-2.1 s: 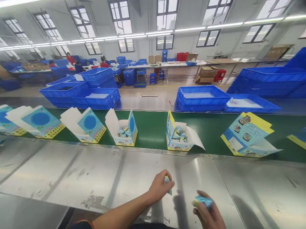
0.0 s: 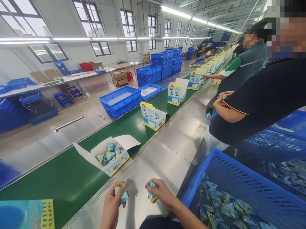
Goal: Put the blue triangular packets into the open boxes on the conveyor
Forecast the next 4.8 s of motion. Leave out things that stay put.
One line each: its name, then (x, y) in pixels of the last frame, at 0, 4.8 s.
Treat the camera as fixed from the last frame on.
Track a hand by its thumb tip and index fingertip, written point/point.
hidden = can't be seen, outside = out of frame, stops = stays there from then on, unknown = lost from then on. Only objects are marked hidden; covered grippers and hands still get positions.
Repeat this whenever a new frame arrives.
blue triangular packet: (153, 191) outside
left hand: (123, 181)/(122, 185) outside
right hand: (146, 186)/(147, 185) outside

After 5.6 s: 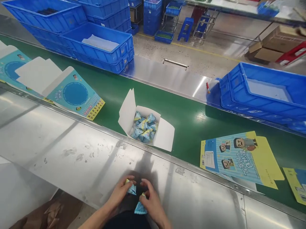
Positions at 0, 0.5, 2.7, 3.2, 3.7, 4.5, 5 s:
blue triangular packet: (131, 188) (143, 180) (143, 178) (148, 179) (151, 177) hidden hidden
blue triangular packet: (141, 206) (157, 205) hidden hidden (222, 219) outside hidden
left hand: (135, 181)/(135, 179) (148, 173)/(146, 177) (145, 165)/(149, 174) (148, 166)/(152, 174) (150, 165)/(155, 173) outside outside
right hand: (140, 198)/(140, 180) (155, 198)/(153, 190) unknown

